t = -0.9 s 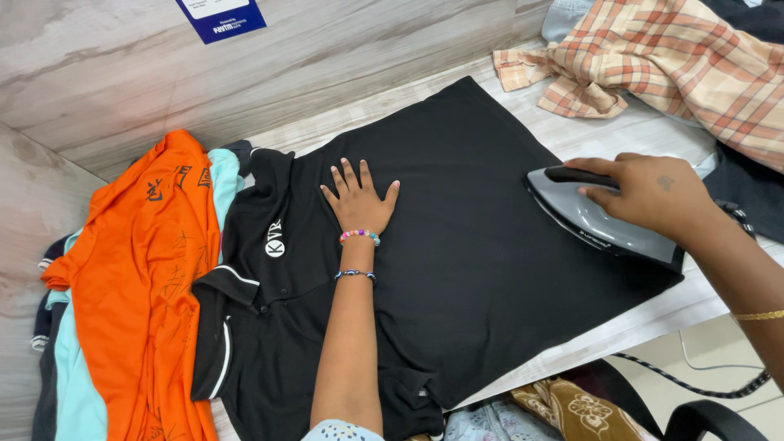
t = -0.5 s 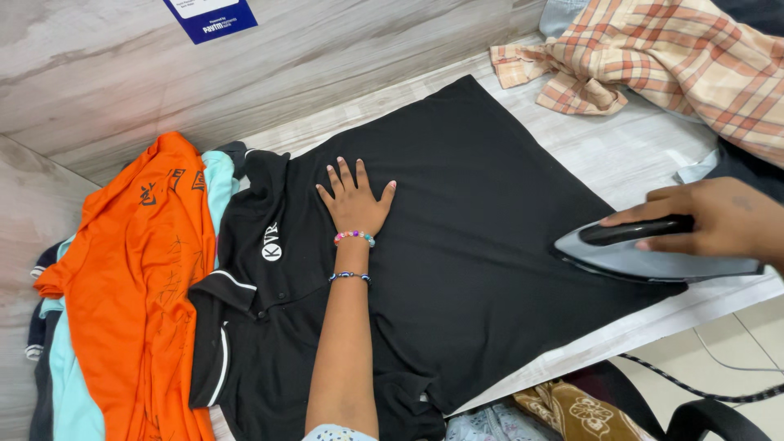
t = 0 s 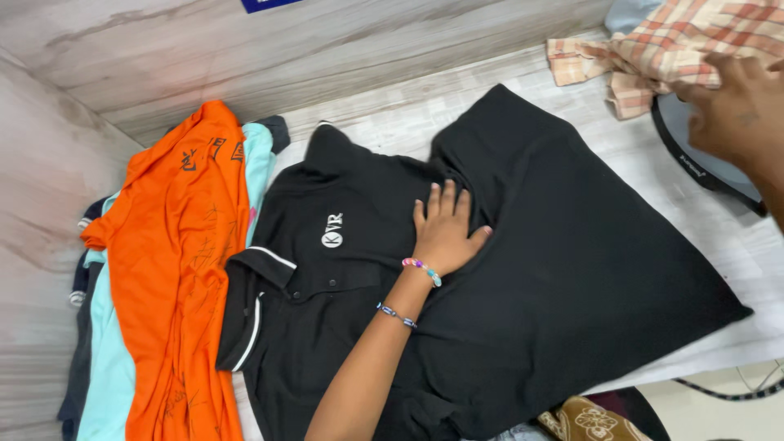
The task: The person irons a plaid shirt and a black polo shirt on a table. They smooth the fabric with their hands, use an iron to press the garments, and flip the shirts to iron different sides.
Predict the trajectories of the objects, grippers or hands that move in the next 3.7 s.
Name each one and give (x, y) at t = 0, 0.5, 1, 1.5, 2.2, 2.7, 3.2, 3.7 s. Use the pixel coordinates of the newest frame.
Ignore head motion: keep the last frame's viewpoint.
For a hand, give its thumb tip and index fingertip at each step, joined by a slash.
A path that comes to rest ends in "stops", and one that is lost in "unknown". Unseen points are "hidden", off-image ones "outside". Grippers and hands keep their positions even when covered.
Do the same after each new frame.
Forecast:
grey and black iron: (708, 153) (681, 149) stops
black polo shirt: (490, 269) (467, 313) (466, 261) (439, 66) (469, 199) (483, 229) (491, 306) (499, 311)
left hand: (483, 222)/(462, 190) (384, 310)/(377, 237) (347, 203)/(356, 184) (325, 134)/(266, 43) (350, 406)/(358, 367) (361, 272)/(353, 249) (357, 211)/(341, 198) (383, 308)/(377, 248)
right hand: (671, 128)/(669, 96) (508, 267)/(490, 222) (473, 154)/(468, 132) (543, 99)/(551, 62) (650, 256)/(634, 236) (503, 243)/(495, 206) (474, 188)/(468, 158) (570, 198)/(559, 160)

